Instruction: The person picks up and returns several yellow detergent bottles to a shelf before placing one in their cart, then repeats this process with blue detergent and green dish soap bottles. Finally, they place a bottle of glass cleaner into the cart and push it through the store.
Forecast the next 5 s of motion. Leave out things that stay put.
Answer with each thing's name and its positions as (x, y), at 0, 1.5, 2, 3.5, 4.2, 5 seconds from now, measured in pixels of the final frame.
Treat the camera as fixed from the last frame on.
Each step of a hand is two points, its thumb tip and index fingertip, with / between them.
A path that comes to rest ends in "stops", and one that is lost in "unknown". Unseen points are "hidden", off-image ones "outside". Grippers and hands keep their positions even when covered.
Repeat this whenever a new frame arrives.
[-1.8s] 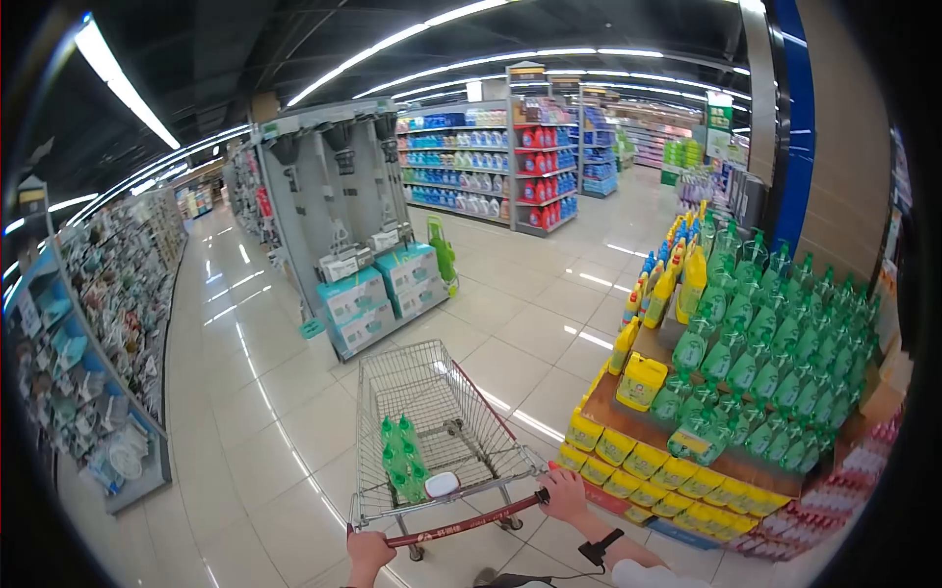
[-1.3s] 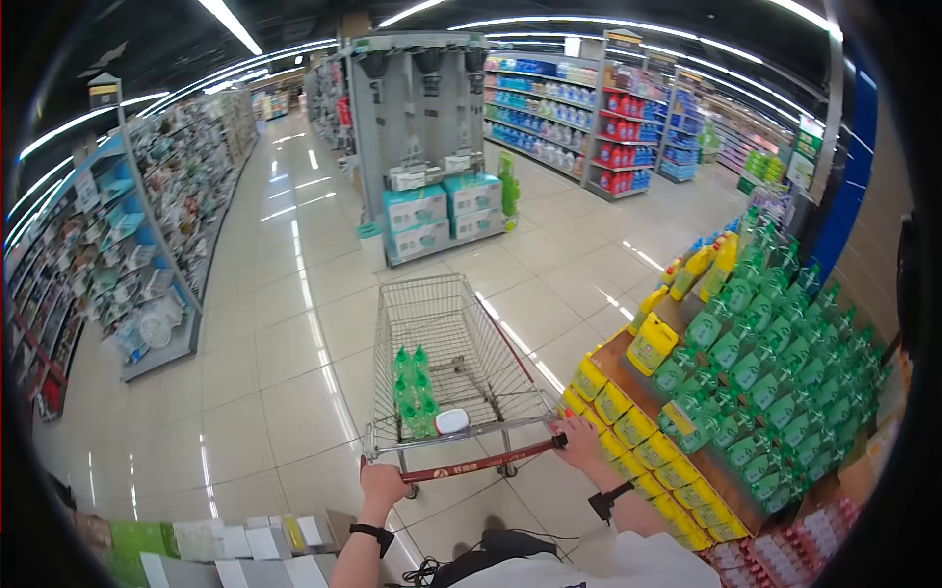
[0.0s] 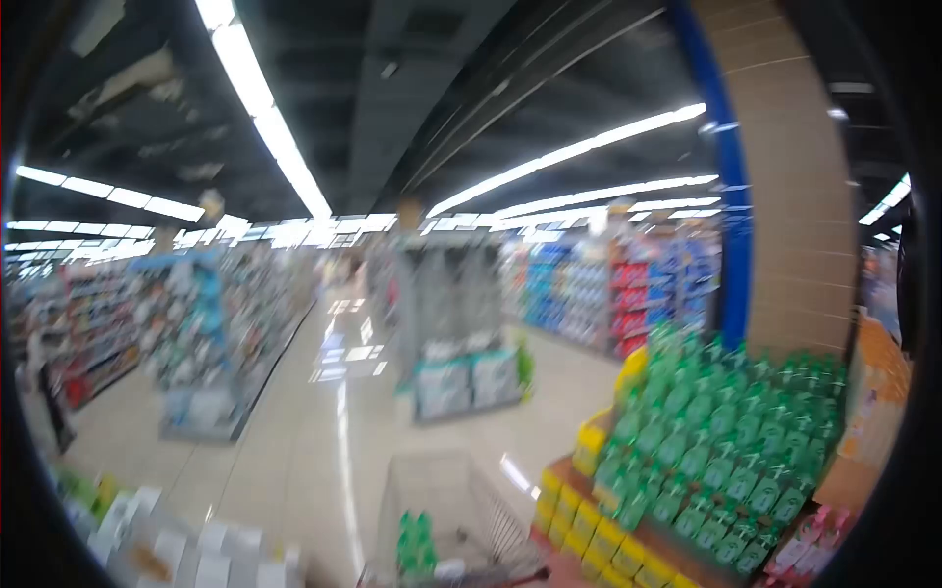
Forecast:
wire shopping cart with red handle: (449, 529) (517, 587) outside outside stops
green dish soap pump bottle: (424, 529) (424, 529) (424, 529) (424, 529) (424, 529) outside
right hand: (541, 569)/(543, 543) outside outside (625, 498)/(642, 487) (640, 520)/(646, 515) (636, 575)/(638, 572)

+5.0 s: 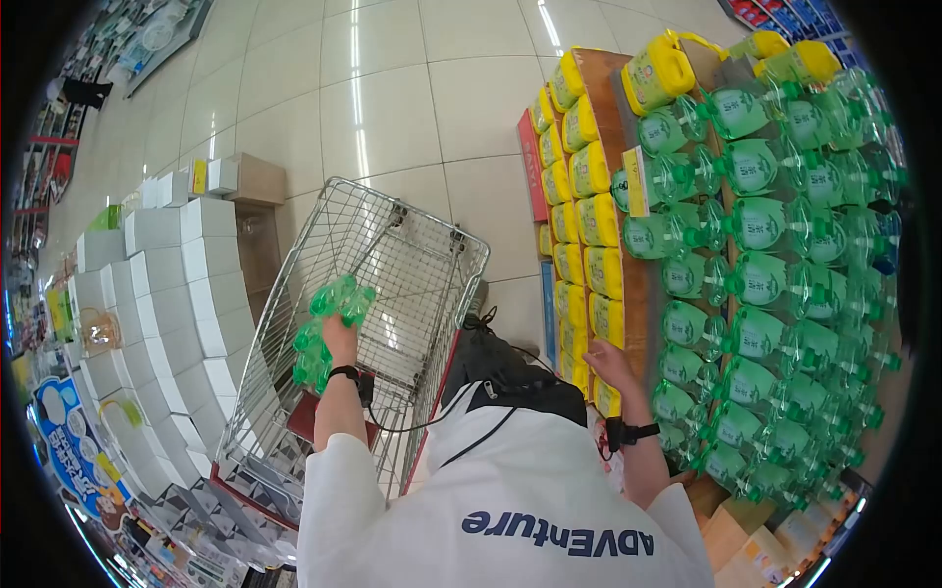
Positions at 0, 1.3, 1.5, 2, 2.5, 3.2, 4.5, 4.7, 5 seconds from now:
green dish soap pump bottle: (353, 301) (381, 321) (382, 320) (579, 347) (674, 313) (673, 286) (659, 280) stops
left hand: (353, 326)/(342, 317) (377, 332)/(356, 322) (366, 327)/(364, 332) (522, 334)/(512, 337) (569, 305)/(566, 314) (504, 299)/(504, 302) (328, 288)/(313, 307) (325, 281)/(314, 302) (339, 290)/(319, 312)
right hand: (584, 356)/(590, 344) (572, 373)/(581, 356) (566, 355)/(575, 333) (567, 361)/(570, 338) (659, 315)/(669, 305) (656, 290)/(676, 286) (594, 387)/(603, 377) (593, 399)/(601, 389) (582, 391)/(589, 384)

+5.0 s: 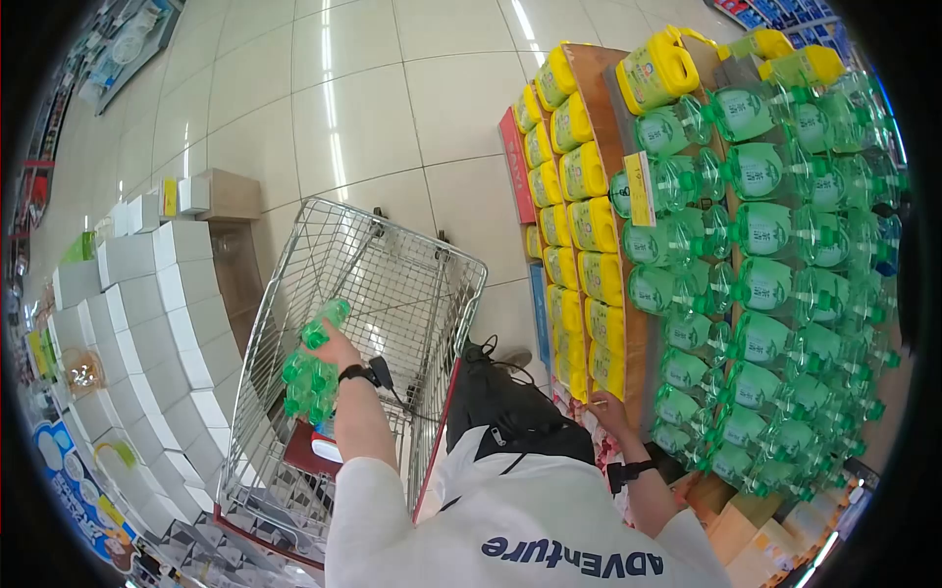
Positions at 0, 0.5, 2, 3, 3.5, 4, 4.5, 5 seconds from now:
green dish soap pump bottle: (325, 323) (336, 328) (658, 379) (663, 357) (669, 339) (666, 339) stops
left hand: (325, 316)/(305, 340) (335, 329)/(309, 339) (707, 364)/(696, 336) (668, 360)/(681, 330) (551, 313)/(544, 288) (537, 327)/(529, 300) (474, 429)/(459, 407) (356, 401)/(332, 396)
right hand: (586, 404)/(593, 396) (593, 406)/(596, 399) (675, 428)/(679, 385) (667, 377)/(695, 369) (671, 356)/(702, 350) (667, 363)/(698, 361) (581, 402)/(584, 392) (578, 400)/(581, 390)

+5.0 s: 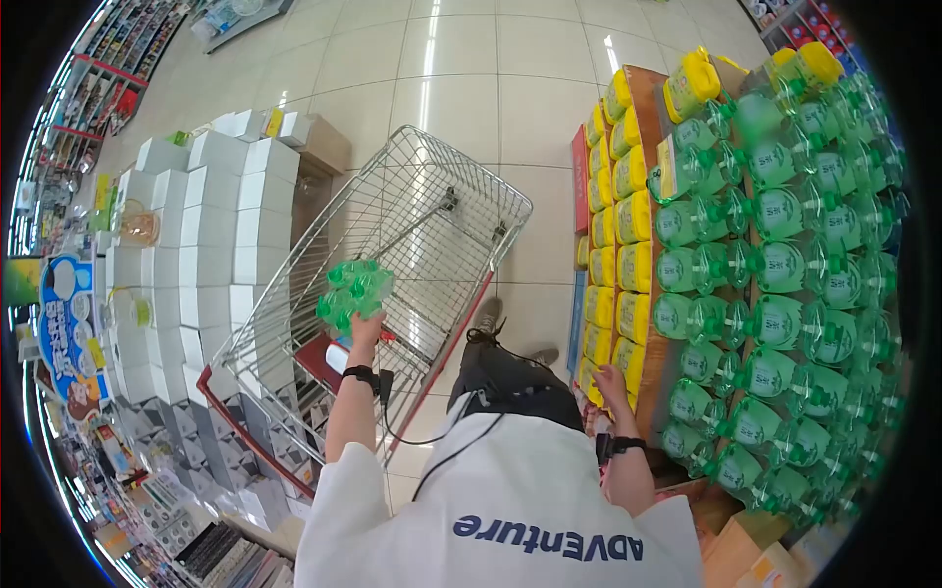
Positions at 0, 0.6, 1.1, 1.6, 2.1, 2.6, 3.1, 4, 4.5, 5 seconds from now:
green dish soap pump bottle: (369, 290) (371, 277) (403, 266) (613, 300) (692, 385) (689, 373) (677, 366) stops
left hand: (386, 313)/(365, 308) (385, 291)/(359, 280) (390, 278)/(372, 268) (555, 307)/(548, 269) (626, 300)/(625, 302) (600, 293)/(598, 294) (612, 296)/(608, 297) (416, 283)/(417, 283) (364, 275)/(350, 280) (348, 256)/(336, 286)
right hand: (593, 372)/(598, 366) (582, 409)/(586, 404) (569, 355)/(577, 344) (599, 315)/(620, 277) (672, 385)/(698, 382) (675, 375)/(694, 372) (664, 380)/(683, 380) (593, 404)/(597, 400) (600, 401)/(607, 395) (592, 430)/(598, 421)

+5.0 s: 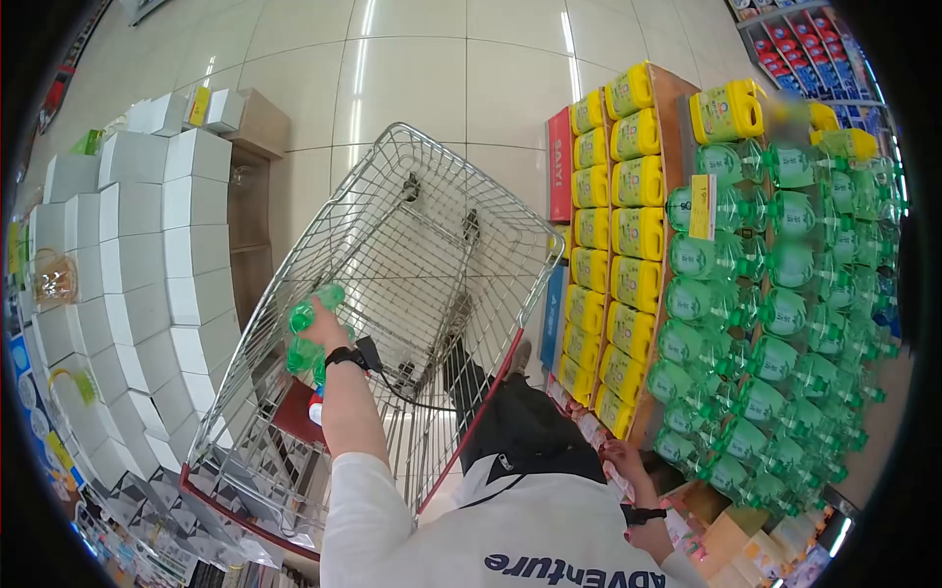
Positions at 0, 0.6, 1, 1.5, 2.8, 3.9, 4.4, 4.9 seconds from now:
green dish soap pump bottle: (315, 307) (399, 340) (709, 464) (685, 462) (676, 432) stops
left hand: (316, 293)/(303, 325) (399, 380)/(352, 353) (670, 480)/(714, 436) (726, 432)/(744, 405) (646, 408)/(654, 379) (626, 404)/(628, 368) (585, 379)/(586, 347) (406, 318)/(378, 293)
right hand: (604, 453)/(607, 443) (589, 425)/(592, 413) (673, 455)/(718, 421) (666, 455)/(677, 447) (654, 424)/(668, 424) (649, 422)/(655, 422) (621, 418)/(629, 418) (579, 433)/(579, 430)

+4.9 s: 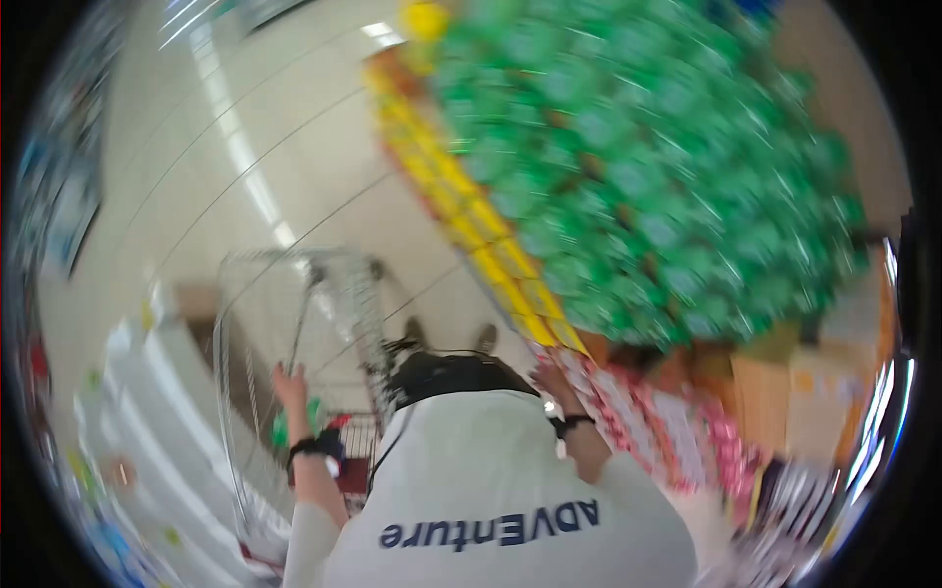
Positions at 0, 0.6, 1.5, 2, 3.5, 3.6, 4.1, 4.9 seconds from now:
green dish soap pump bottle: hidden (294, 416) (307, 409) (294, 370) (393, 50) (404, 54) (427, 68) (431, 68)
left hand: (300, 365)/(279, 361) (303, 423)/(291, 427) (322, 424)/(306, 420) (284, 398)/(298, 393) (405, 71)/(388, 44) (416, 75)/(400, 51) (432, 92)/(424, 61) (389, 112)/(370, 97)
right hand: (529, 375)/(532, 371) (536, 340)/(541, 331) (534, 361)/(542, 353) (462, 306)/(463, 289) (463, 103)/(471, 86) (501, 119)/(511, 104) (514, 152)/(523, 149) (529, 220)/(534, 216)

